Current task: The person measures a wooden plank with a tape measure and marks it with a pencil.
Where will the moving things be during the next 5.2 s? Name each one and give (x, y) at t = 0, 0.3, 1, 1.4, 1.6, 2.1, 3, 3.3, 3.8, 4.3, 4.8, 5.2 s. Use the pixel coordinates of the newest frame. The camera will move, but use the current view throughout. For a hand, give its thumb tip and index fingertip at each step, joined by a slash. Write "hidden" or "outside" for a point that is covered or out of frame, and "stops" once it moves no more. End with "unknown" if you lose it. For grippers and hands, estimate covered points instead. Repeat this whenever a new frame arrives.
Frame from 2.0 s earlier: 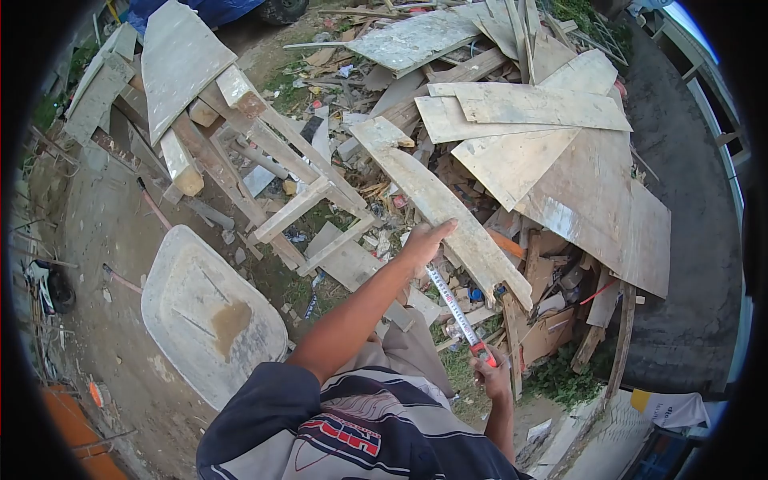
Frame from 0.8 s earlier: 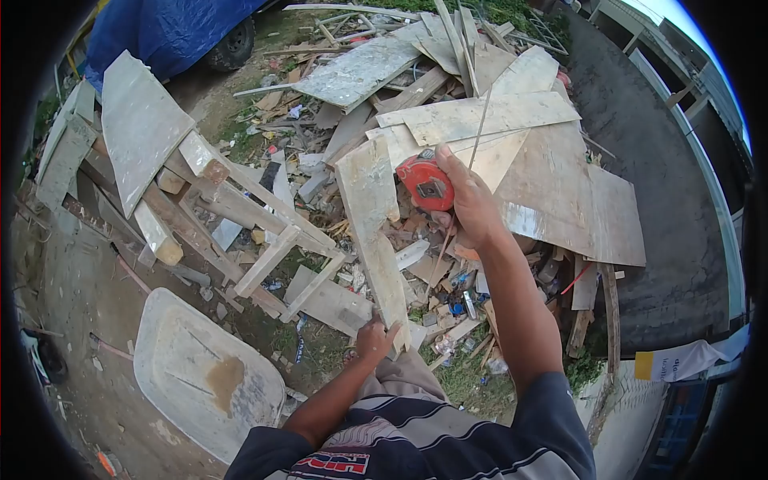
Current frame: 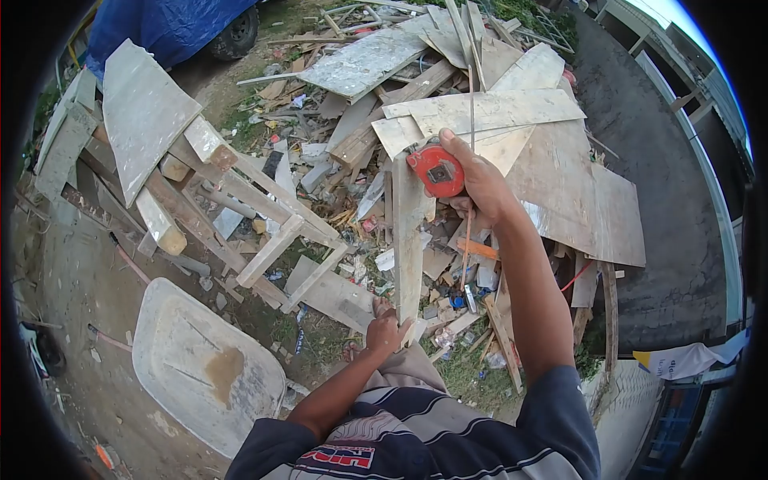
red tape measure: (437, 170) (435, 210) (465, 335) (466, 338) (464, 340) (466, 335) (458, 319) (446, 326) (398, 236) (136, 117) (158, 129) (158, 129)
narrow notched wooden plank: (409, 240) (410, 228) (375, 212) (381, 231) (379, 231) (374, 245) (366, 276) (370, 283) (369, 302) (349, 336) (334, 340) (316, 331)
long orange pencil: (470, 180) (465, 211) (479, 323) (476, 321) (472, 319) (480, 335) (475, 329) (459, 349) (422, 239) (200, 142) (209, 128) (372, 262)
left hand: (412, 323)/(396, 307) (413, 314)/(400, 306) (399, 253)/(396, 253) (396, 252)/(393, 257) (392, 254)/(389, 259) (392, 266)/(390, 271) (377, 293)/(375, 298) (371, 298)/(375, 299) (372, 307)/(377, 314) (349, 330)/(364, 339) (328, 342)/(340, 342) (330, 340)/(342, 341)
right hand: (445, 133)/(434, 172) (449, 174)/(435, 205) (464, 334)/(468, 333) (463, 338)/(468, 336) (461, 339)/(465, 339) (468, 329)/(461, 337) (476, 304)/(464, 319) (462, 311)/(452, 327) (399, 228)/(401, 233) (115, 144)/(133, 112) (146, 143)/(161, 103) (371, 275)/(373, 271)

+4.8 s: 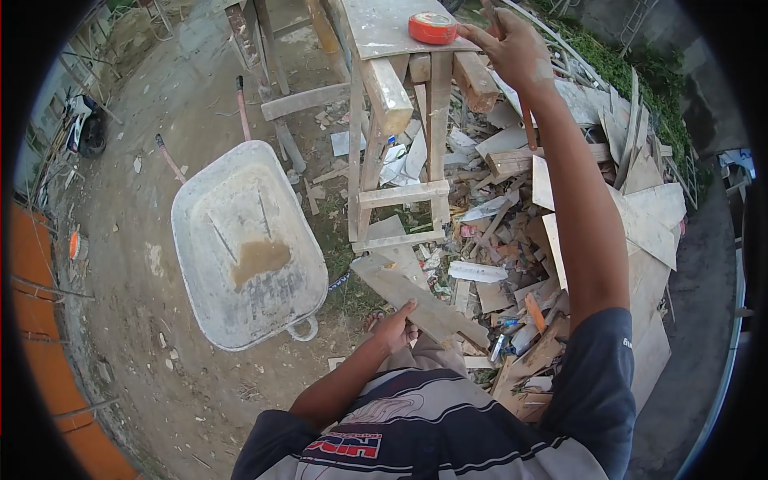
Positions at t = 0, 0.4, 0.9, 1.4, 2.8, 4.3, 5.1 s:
narrow notched wooden plank: (418, 304) (404, 289) (390, 291) (393, 292) (384, 318) (414, 323) (404, 319)
long orange pencil: (515, 78) (508, 264) (480, 318) (482, 331) (490, 335) (506, 365) (495, 371)
left hand: (413, 301)/(419, 308) (418, 301)/(424, 308) (425, 313)/(428, 315) (427, 313)/(430, 319) (431, 315)/(411, 310) (456, 322)/(441, 315) (450, 326)/(434, 315)
right hand: (457, 34)/(481, 20) (503, 273)/(501, 272) (483, 325)/(480, 327) (477, 334)/(483, 340) (488, 346)/(491, 354) (495, 380)/(497, 384) (484, 390)/(484, 390)

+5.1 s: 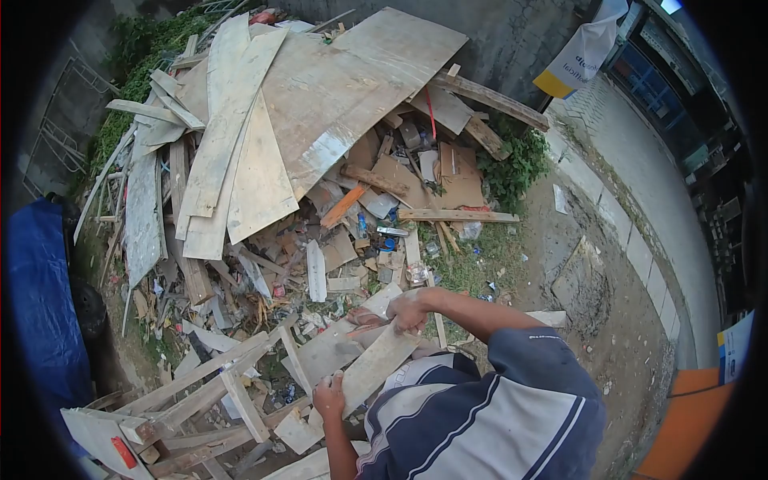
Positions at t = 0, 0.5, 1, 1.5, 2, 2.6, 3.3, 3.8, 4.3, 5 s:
narrow notched wooden plank: (358, 383) (370, 387) (380, 377) (391, 375) (378, 376) (380, 240) (274, 106) stops
long orange pencil: (378, 324) (388, 337) (414, 318) (383, 294) (381, 310) (385, 181) (355, 311) (324, 292) (226, 204) (215, 199)
wide notched plywood board: (234, 120) (234, 120) (234, 120) (234, 120) (234, 120) (234, 120) (234, 120) (234, 120) (234, 120) (225, 136)
left hand: (340, 375)/(334, 386) (352, 385)/(344, 394) (361, 380)/(349, 378) (362, 384)/(356, 392) (345, 391)/(347, 401) (311, 375)/(296, 373) (351, 386)/(353, 388) (348, 356)/(355, 359) (343, 336)/(346, 358) (294, 378)/(302, 373)
right hand: (400, 337)/(404, 327) (413, 344)/(417, 337) (414, 338)/(426, 331) (396, 292)/(407, 302) (374, 304)/(385, 315) (352, 173)/(358, 182) (352, 312)/(364, 310) (324, 299)/(337, 293) (222, 211)/(230, 213) (208, 196)/(209, 199)

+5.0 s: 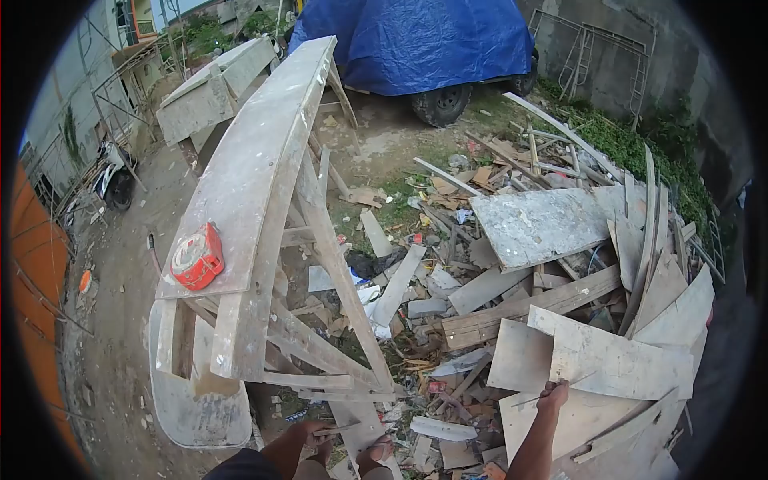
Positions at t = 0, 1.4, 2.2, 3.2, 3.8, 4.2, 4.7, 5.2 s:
wide notched plywood board: (614, 362) (559, 467) outside outside outside outside hidden hidden
left hand: (333, 424)/(337, 432) (296, 377)/(306, 384) (303, 409)/(304, 415) outside outside outside unknown
right hand: (563, 378)/(559, 380) outside outside unknown

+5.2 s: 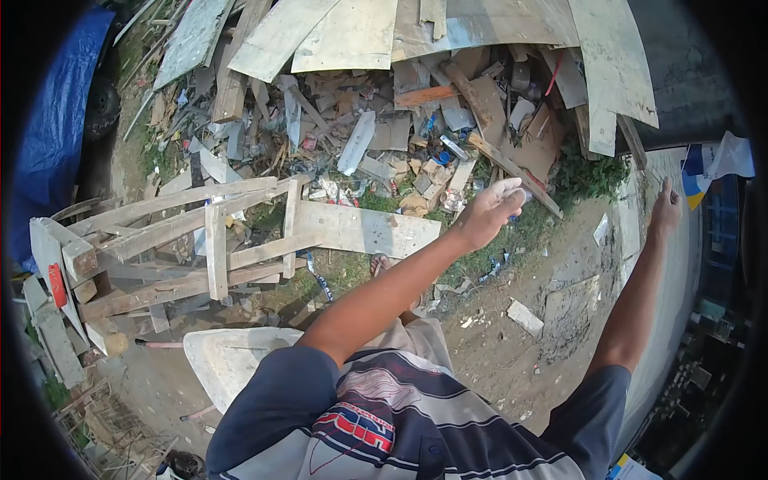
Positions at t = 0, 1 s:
long orange pencil: (658, 182) (413, 247)
left hand: (521, 194)/(518, 181) (418, 120)/(415, 123)
right hand: (666, 177)/(665, 192) (409, 239)/(404, 244)

